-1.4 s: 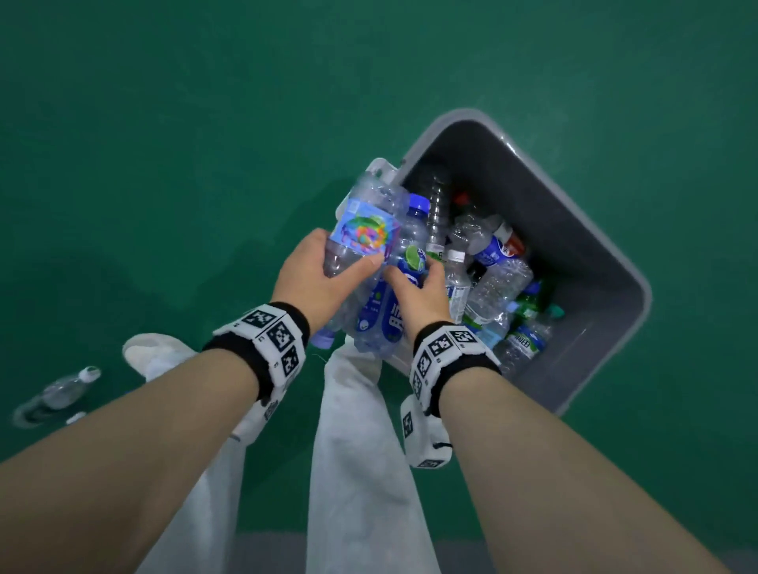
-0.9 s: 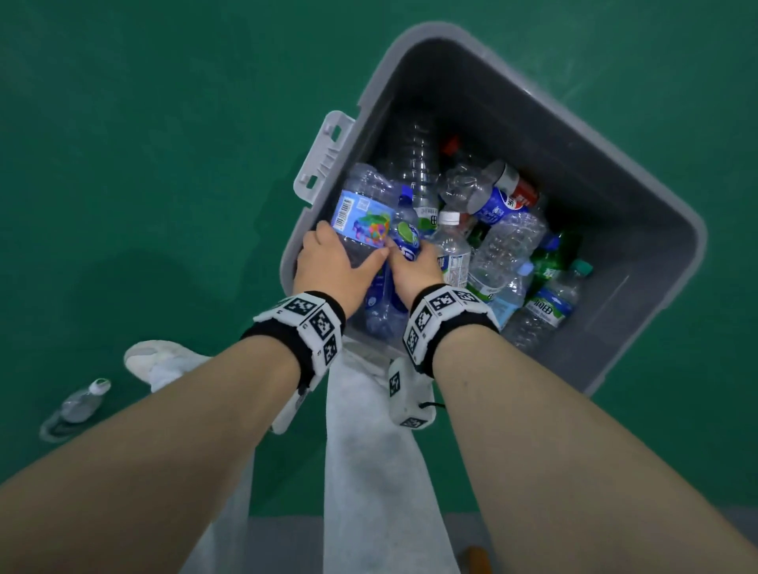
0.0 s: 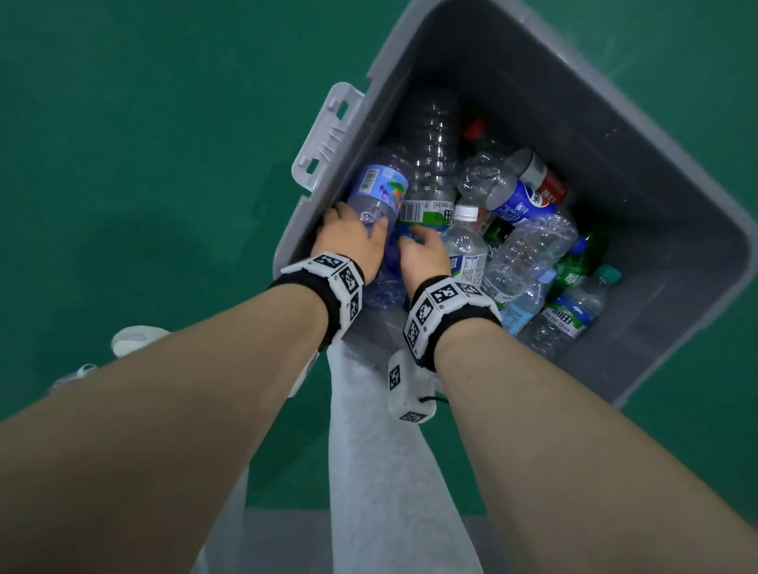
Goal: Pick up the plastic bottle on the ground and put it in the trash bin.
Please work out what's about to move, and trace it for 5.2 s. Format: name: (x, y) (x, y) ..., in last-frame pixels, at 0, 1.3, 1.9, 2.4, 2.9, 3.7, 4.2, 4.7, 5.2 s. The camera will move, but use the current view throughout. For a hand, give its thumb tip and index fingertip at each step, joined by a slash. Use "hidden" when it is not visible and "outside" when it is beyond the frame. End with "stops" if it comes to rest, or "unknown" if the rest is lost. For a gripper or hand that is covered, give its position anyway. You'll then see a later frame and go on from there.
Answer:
clear bottle with colorful light-blue label: (379, 192) (364, 201) stops
bottle with dark blue label and blue cap: (390, 266) (371, 279) stops
white-capped bottle with red and white label: hidden (93, 468) (93, 468) (109, 441) (68, 456) (117, 393) (323, 288) (464, 175) (451, 147)
small bottle with orange label and blue cap: hidden (135, 437) (135, 437) (129, 429) (99, 464) (177, 403) (394, 334) (522, 213) (502, 169)
left hand: (380, 219)/(343, 213) (81, 490)/(106, 485) (112, 475)/(112, 478) (133, 448)/(126, 455) (99, 468)/(96, 467) (164, 417)/(150, 404) (361, 342)/(328, 308) (490, 214)/(421, 198) (452, 192)/(422, 170)
right hand: (398, 239)/(405, 226) (80, 464)/(91, 448) (133, 456)/(126, 430) (124, 439)/(125, 423) (84, 458)/(98, 440) (151, 404)/(212, 317) (368, 322)/(441, 262) (489, 211)/(547, 177) (486, 191)/(516, 141)

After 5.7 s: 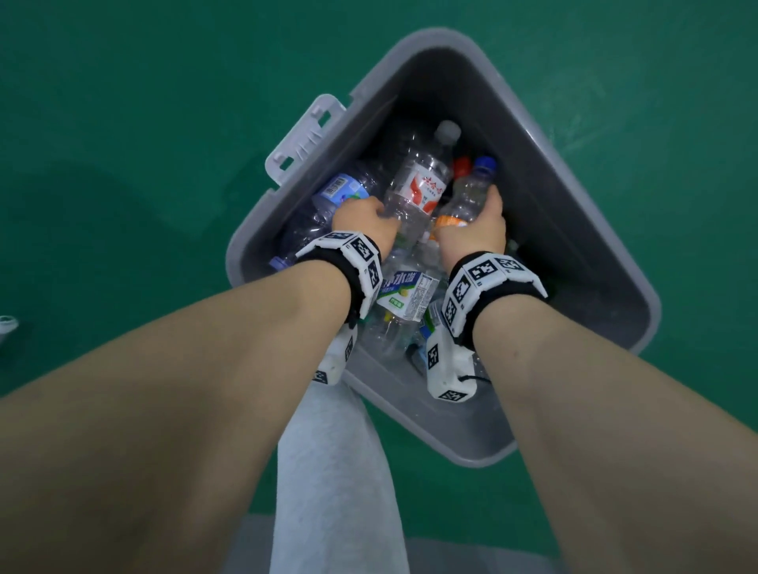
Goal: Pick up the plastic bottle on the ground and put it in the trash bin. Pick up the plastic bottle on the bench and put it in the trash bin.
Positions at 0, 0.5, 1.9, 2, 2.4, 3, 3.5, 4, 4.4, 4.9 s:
small bottle with orange label and blue cap: (464, 204) (493, 233) stops
left hand: (390, 216)/(383, 208) (247, 259)/(262, 254) outside outside outside outside outside outside outside outside
right hand: (436, 222)/(484, 186) (304, 258)/(336, 203) outside outside outside outside outside outside outside outside

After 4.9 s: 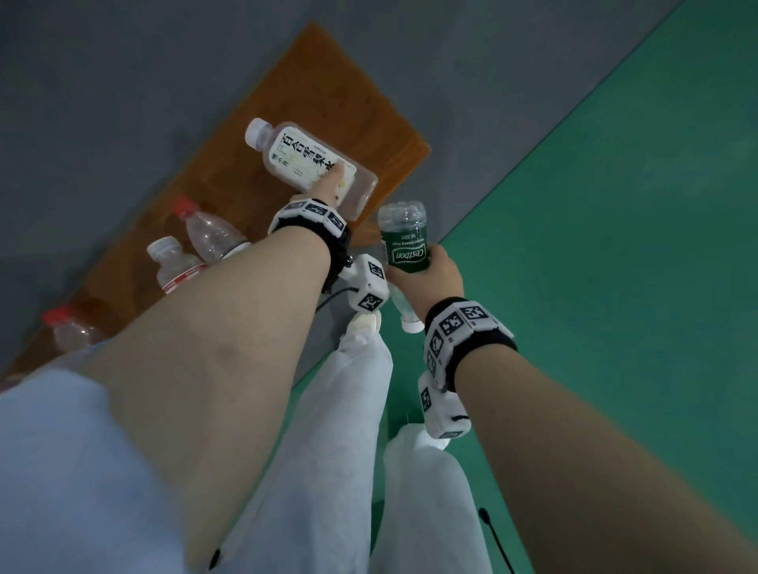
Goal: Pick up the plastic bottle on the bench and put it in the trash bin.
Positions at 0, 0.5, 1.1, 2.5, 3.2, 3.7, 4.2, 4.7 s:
clear bottle with dark green label: (406, 257) (429, 277) (517, 435) outside outside outside stops
square bottle with white label and black characters: (313, 166) (358, 219) (480, 366) outside outside outside outside outside
left hand: (346, 152)/(320, 201) (383, 241)/(343, 239) (496, 410)/(466, 376) outside outside outside outside outside
right hand: (383, 265)/(412, 252) (404, 281)/(435, 273) (502, 428)/(517, 427) outside outside outside outside outside

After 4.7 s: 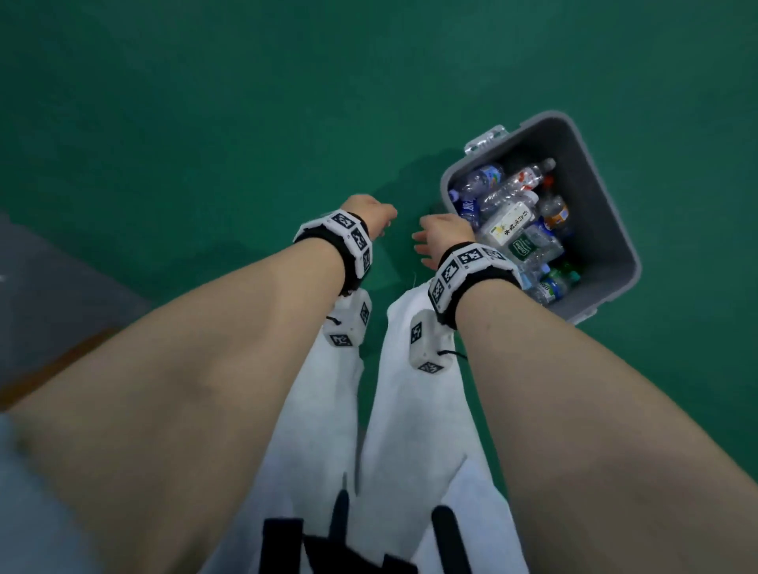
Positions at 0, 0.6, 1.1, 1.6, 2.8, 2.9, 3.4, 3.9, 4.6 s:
white-capped bottle with fruit-pattern label: outside outside outside outside (55, 440) (82, 416) (253, 297) (450, 247) (538, 272)
red-capped water bottle with red and white label: outside outside outside outside (85, 385) (110, 361) (293, 265) (482, 254) (555, 291)
left hand: (390, 211)/(388, 220) (55, 292)/(50, 307) outside outside (58, 447)/(42, 457) (92, 424)/(73, 431) (278, 315)/(252, 305) (469, 276)/(445, 253) (543, 287)/(524, 268)
right hand: (417, 224)/(414, 224) (57, 256)/(81, 252) outside outside (71, 434)/(79, 403) (102, 409)/(109, 377) (281, 305)/(303, 276) (465, 276)/(493, 267) (547, 287)/(561, 298)

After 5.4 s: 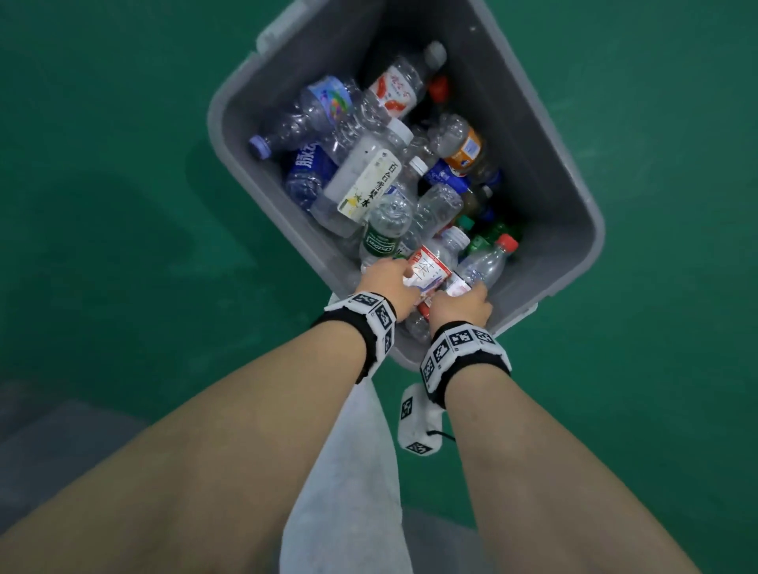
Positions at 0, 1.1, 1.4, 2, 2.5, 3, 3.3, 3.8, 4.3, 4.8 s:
white-capped bottle with fruit-pattern label: (431, 265) hidden hidden hidden hidden hidden hidden hidden (416, 279) (416, 279)
red-capped water bottle with red and white label: (465, 282) hidden hidden hidden hidden hidden hidden hidden (437, 298) (437, 298)
red-capped water bottle with red and white label: outside outside outside outside outside outside outside outside (95, 288) (378, 177)
clear bottle with light blue cap and blue band: outside outside outside outside outside outside outside outside (131, 260) (440, 169)
left hand: (410, 285)/(406, 271) outside outside outside outside outside outside outside (131, 375)/(89, 336) (397, 269)/(357, 207)
right hand: (442, 293)/(473, 282) outside outside outside outside outside outside outside (123, 313)/(177, 258) (417, 214)/(474, 194)

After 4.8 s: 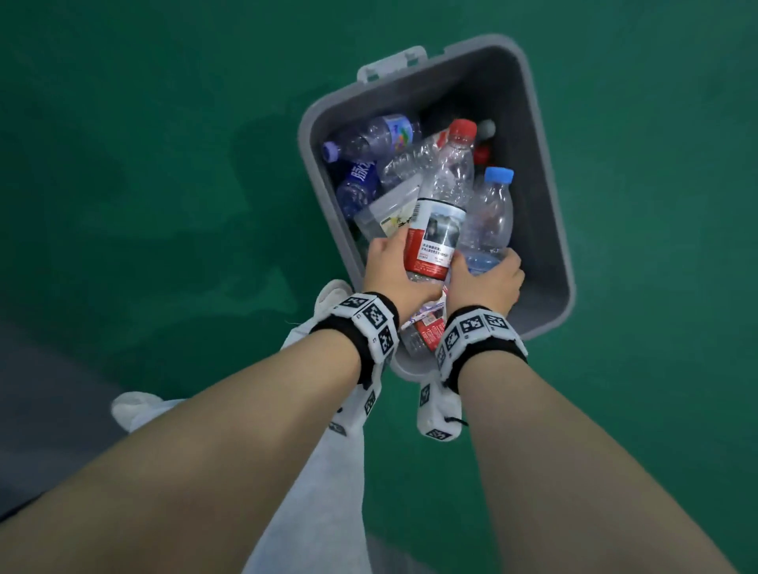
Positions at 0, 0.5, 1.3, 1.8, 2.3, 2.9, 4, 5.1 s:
red-capped water bottle with red and white label: (438, 213) (477, 201) (477, 199) (460, 200) (460, 200) hidden hidden hidden
clear bottle with light blue cap and blue band: (487, 222) (518, 219) (494, 230) (494, 230) (494, 230) hidden hidden hidden
left hand: (443, 288)/(421, 232) (480, 259)/(461, 217) (475, 258)/(462, 238) (315, 247)/(326, 237) outside outside outside outside
right hand: (462, 251)/(504, 249) (501, 243)/(539, 230) (513, 263)/(523, 257) (381, 240)/(392, 225) (40, 284)/(67, 251) outside outside outside

